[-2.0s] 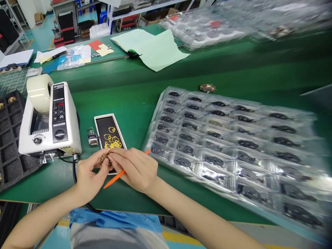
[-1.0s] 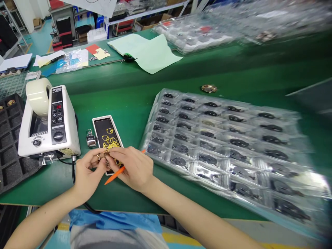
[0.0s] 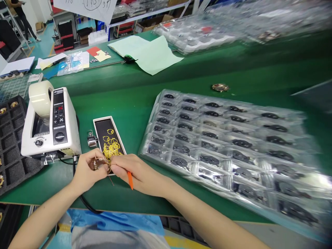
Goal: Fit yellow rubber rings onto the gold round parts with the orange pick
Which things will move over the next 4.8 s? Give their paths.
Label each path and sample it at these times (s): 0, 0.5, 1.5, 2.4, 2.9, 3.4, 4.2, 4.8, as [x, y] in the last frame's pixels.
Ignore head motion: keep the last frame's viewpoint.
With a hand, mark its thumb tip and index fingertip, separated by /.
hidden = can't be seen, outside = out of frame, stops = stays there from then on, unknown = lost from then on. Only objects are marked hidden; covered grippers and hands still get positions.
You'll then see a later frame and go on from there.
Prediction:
orange pick: [130, 177] [129, 176] [125, 162] [131, 149] [126, 153] [124, 153] [128, 155] [130, 158]
gold round watch case: [101, 163] [101, 161] [100, 167] [122, 165] [124, 170] [116, 165] [121, 172] [111, 188]
left hand: [109, 166]/[104, 167] [112, 163]/[104, 166] [99, 166]/[100, 155] [69, 154]/[71, 167] [114, 158]/[108, 170] [108, 157]/[106, 169] [107, 159]/[110, 156] [128, 181]/[125, 158]
right hand: [111, 165]/[123, 177] [111, 163]/[119, 175] [110, 158]/[119, 165] [121, 154]/[120, 157] [121, 160]/[120, 165] [119, 160]/[117, 165] [122, 162]/[121, 167] [116, 166]/[114, 171]

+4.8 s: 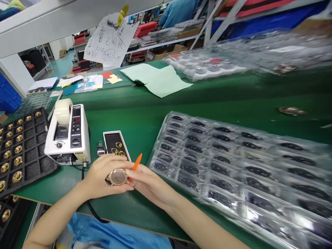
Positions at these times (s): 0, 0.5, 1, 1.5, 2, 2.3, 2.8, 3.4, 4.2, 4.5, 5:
orange pick: [136, 165] [136, 131] [142, 108] [162, 140] [156, 154] [147, 159] [147, 181] [138, 178] [166, 170] [148, 182] [133, 167]
gold round watch case: [118, 177] [121, 138] [178, 111] stops
gold round watch case: [18, 161] [18, 161] [18, 161] [64, 164] [114, 151] [114, 152] [112, 149] [116, 153] [116, 160] [112, 160] [121, 163]
left hand: [134, 188]/[131, 166] [42, 165]/[42, 161] [20, 159]/[17, 161] [61, 157]/[59, 155] [115, 149]/[112, 145] [114, 151]/[114, 146] [113, 151]/[111, 141] [122, 158]/[119, 146] [125, 163]/[120, 157] [122, 162]/[118, 159] [121, 168]/[125, 153]
right hand: [123, 169]/[121, 176] [124, 133]/[128, 139] [136, 111]/[135, 115] [155, 127]/[146, 141] [142, 151]/[135, 153] [133, 157]/[124, 159] [129, 174]/[121, 171] [127, 169]/[118, 166] [148, 160]/[134, 157] [137, 168]/[125, 167] [128, 160]/[124, 163]

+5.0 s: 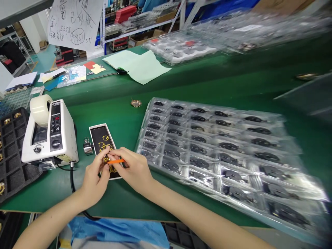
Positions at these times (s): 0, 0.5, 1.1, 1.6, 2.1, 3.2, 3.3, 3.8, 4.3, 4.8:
orange pick: [118, 162] [121, 155] [105, 184] [206, 116] [194, 113] [127, 149] [126, 150] [127, 149] [120, 151] [115, 150]
gold round watch case: [105, 160] [95, 148] [101, 152] [96, 151] [97, 153] [105, 153] [105, 154] [106, 155] [106, 156] [102, 155]
left hand: [107, 164]/[110, 148] [94, 151]/[94, 141] [102, 153]/[100, 143] [96, 151]/[95, 143] [97, 153]/[98, 144] [108, 158]/[106, 141] [109, 159]/[108, 142] [110, 161]/[111, 144] [111, 160]/[110, 145] [108, 155]/[105, 150]
right hand: [113, 155]/[110, 158] [110, 156]/[119, 164] [103, 168]/[104, 173] [207, 116]/[205, 120] [186, 117]/[195, 123] [110, 150]/[111, 156] [109, 152]/[110, 157] [110, 153]/[111, 158] [110, 151]/[111, 157] [107, 153]/[107, 154]

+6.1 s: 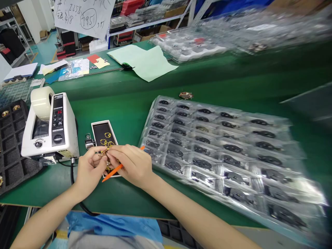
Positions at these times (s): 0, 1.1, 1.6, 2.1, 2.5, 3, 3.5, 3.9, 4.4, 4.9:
orange pick: [122, 165] [129, 164] [126, 177] [128, 171] [133, 151] [130, 156] [143, 152] [134, 146] [125, 149] [123, 150]
gold round watch case: [104, 153] [101, 156] [99, 159] [101, 156] [99, 150] [109, 155] [115, 145] [113, 150] [111, 157] [110, 157]
left hand: [113, 157]/[108, 151] [110, 157]/[103, 156] [108, 166]/[102, 165] [113, 161]/[105, 161] [107, 151]/[104, 160] [102, 157]/[113, 145] [45, 162]/[50, 163] [62, 153]/[65, 163] [111, 155]/[107, 166] [108, 155]/[104, 166]
right hand: [111, 154]/[107, 154] [114, 151]/[112, 156] [108, 163]/[113, 172] [110, 159]/[118, 168] [114, 144]/[122, 162] [112, 153]/[117, 163] [122, 150]/[123, 159] [123, 151]/[119, 158] [119, 154]/[117, 161] [116, 155]/[116, 163]

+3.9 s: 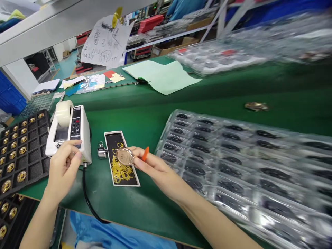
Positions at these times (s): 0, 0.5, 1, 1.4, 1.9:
orange pick: [145, 155] [136, 157] [134, 157] [138, 158] [135, 164]
gold round watch case: [125, 156] [123, 160] [122, 161] [122, 161] [119, 172]
left hand: [80, 153]/[82, 162] [122, 160]/[119, 171] [120, 161]/[116, 171] [112, 156]/[108, 163] [131, 184]/[133, 169]
right hand: [134, 157]/[131, 165] [130, 160]/[128, 168] [127, 160]/[128, 170] [131, 159]/[129, 169] [128, 170]/[119, 175]

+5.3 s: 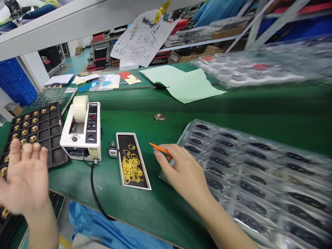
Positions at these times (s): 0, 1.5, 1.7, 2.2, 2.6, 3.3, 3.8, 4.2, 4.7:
orange pick: [162, 150] [173, 158] [163, 157] [158, 178] [168, 171] [172, 174] [197, 177] [138, 169] [143, 163]
gold round watch case: [33, 139] [128, 149] [126, 147] [125, 149] [129, 152] [129, 155] [127, 162] [128, 160] [131, 163]
right hand: [156, 151]/[154, 153] [159, 153]/[147, 155] [149, 152]/[139, 155] [145, 171]/[131, 170] [148, 161]/[140, 158] [152, 163]/[140, 161] [173, 161]/[153, 160] [138, 162]/[133, 161] [139, 161]/[134, 163]

